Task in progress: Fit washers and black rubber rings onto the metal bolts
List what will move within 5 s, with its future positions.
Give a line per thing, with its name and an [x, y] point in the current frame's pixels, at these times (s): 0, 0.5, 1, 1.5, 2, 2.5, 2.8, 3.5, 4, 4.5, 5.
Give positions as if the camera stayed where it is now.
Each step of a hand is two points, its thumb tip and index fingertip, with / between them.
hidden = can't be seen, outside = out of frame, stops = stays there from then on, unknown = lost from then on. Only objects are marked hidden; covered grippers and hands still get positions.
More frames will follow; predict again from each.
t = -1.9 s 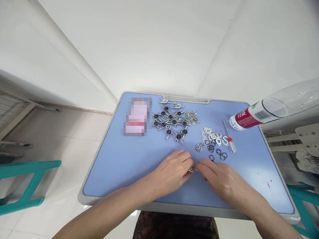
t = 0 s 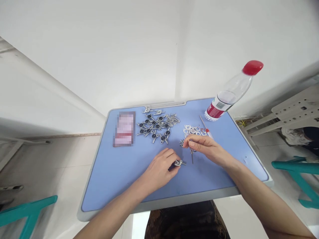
small metal valve assembly with black centre: [178, 163] [178, 163] [178, 163] [178, 163] [178, 163] [178, 163] [178, 162] [179, 161] [179, 159] stops
slim metal screwdriver: [191, 153] [187, 153] [185, 155] [184, 157] [184, 158] [183, 159] [183, 159] hidden hidden [185, 149] [188, 152]
left hand: [177, 165]/[180, 164] [177, 165]/[181, 164] [177, 164]/[180, 164] [177, 165]/[180, 163] [178, 165]/[181, 163] [180, 165]/[178, 165] [179, 166]/[182, 162] [180, 164]/[180, 162] [180, 162]/[183, 160] [181, 160]/[181, 158] [182, 160]/[182, 156]
right hand: [189, 143]/[186, 149] [190, 150]/[184, 154] [186, 154]/[182, 158] [185, 158]/[176, 156] [188, 159]/[176, 156] [184, 161]/[173, 158] [190, 158]/[175, 157] [188, 160]/[175, 160] [181, 152]/[179, 151] [181, 135]/[175, 135] [188, 143]/[179, 142]

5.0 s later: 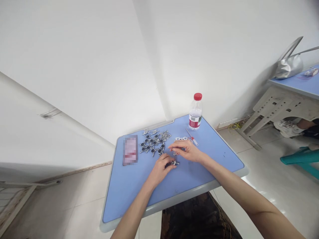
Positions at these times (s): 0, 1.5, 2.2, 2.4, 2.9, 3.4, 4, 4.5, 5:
right hand: [173, 149]/[168, 150] [170, 157]/[172, 157] [173, 154]/[171, 155] [172, 159]/[171, 159] [172, 157]/[164, 156] [170, 155]/[169, 158] [173, 157]/[163, 153] [173, 155]/[167, 153] [169, 157]/[171, 158]

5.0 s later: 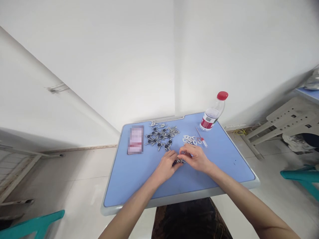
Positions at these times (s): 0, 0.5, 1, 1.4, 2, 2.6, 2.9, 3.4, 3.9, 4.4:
right hand: [179, 155]/[180, 157] [183, 152]/[176, 147] [181, 149]/[180, 145] [188, 143]/[187, 140] [185, 146]/[184, 142] [183, 148]/[181, 145] [182, 149]/[180, 147] [182, 151]/[177, 148] stops

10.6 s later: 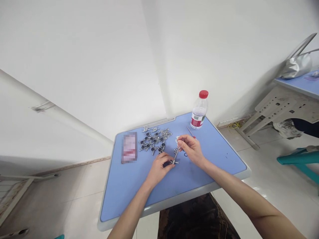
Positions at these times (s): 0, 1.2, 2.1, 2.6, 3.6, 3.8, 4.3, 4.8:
right hand: [179, 141]/[178, 142] [178, 139]/[178, 140] [176, 143]/[174, 144] [177, 143]/[175, 144] [177, 143]/[176, 144] [178, 142]/[176, 143] [178, 142]/[174, 141] [177, 144]/[172, 143]

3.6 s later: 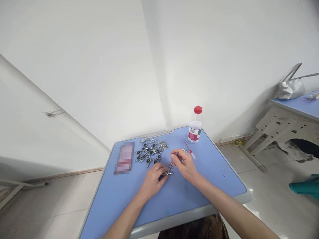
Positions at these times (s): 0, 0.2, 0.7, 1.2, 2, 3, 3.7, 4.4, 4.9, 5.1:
right hand: [172, 155]/[171, 157] [173, 155]/[171, 156] [174, 155]/[170, 154] [172, 157]/[167, 156] [174, 155]/[170, 153] [171, 156]/[169, 158] [170, 170]/[168, 173] [171, 171]/[169, 173] [171, 171]/[169, 174] [170, 169]/[169, 172]

